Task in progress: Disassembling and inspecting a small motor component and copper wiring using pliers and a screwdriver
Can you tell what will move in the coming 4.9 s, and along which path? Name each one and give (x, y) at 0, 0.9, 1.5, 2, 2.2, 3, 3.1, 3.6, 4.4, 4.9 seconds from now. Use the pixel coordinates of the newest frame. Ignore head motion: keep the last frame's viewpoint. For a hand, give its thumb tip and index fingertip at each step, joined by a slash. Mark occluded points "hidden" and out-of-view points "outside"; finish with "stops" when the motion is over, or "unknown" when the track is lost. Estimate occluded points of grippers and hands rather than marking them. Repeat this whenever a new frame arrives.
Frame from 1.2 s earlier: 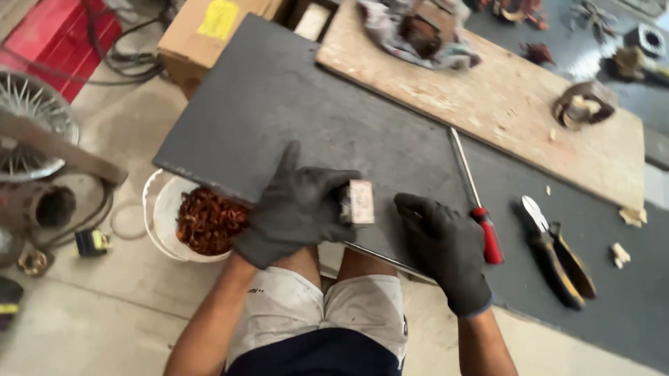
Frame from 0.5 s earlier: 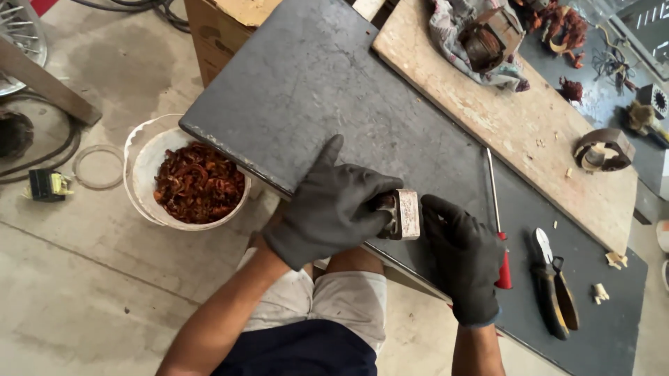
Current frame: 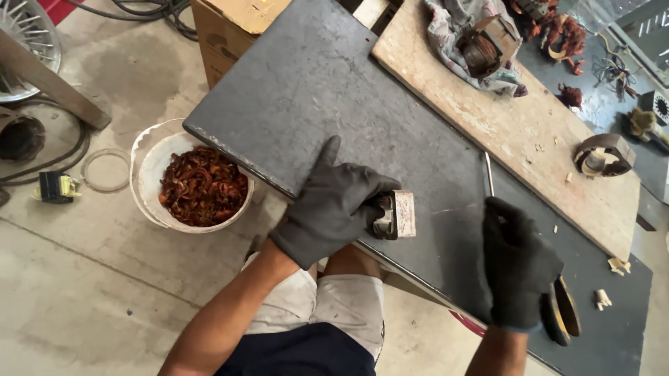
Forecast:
red-handled screwdriver: (489, 178) (489, 178) (489, 178) (496, 231) (496, 235) (523, 238) stops
small copper wire bundle: hidden (519, 227) (519, 227) (503, 220) (498, 219) (528, 230) stops
left hand: (387, 209)/(398, 185) (404, 247)/(410, 172) (406, 247)/(408, 186) (404, 249)/(407, 184) (404, 249)/(408, 184) (406, 251)/(421, 181) (394, 232)/(422, 180) (394, 218)/(418, 182) (387, 216)/(417, 180) (382, 212)/(421, 183)
right hand: (494, 216)/(497, 203) (424, 221)/(429, 194) (424, 232)/(417, 223) (396, 245)/(404, 223) (400, 246)/(402, 224) (412, 237)/(403, 218) (408, 239)/(408, 216) (395, 232)/(406, 224) (396, 235)/(400, 232) (389, 236)/(404, 228)

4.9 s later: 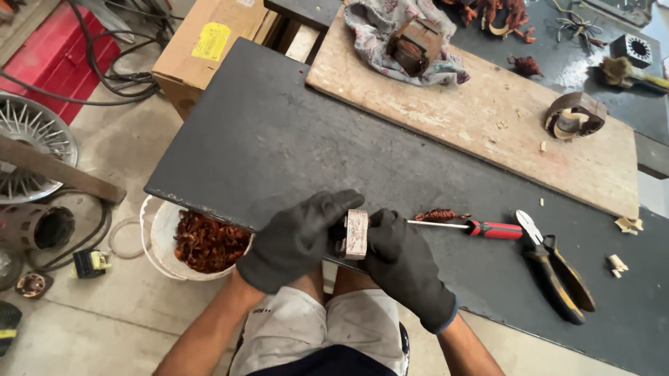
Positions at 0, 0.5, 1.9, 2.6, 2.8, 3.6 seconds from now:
left hand: (331, 227)/(360, 191) (365, 275)/(362, 190) (365, 273)/(364, 193) (360, 277)/(358, 195) (358, 274)/(357, 191) (329, 238)/(361, 194)
right hand: (353, 247)/(367, 237) (361, 249)/(355, 236) (394, 234)/(380, 217) (379, 255)/(367, 241) (369, 252)/(370, 239) (374, 256)/(371, 240)

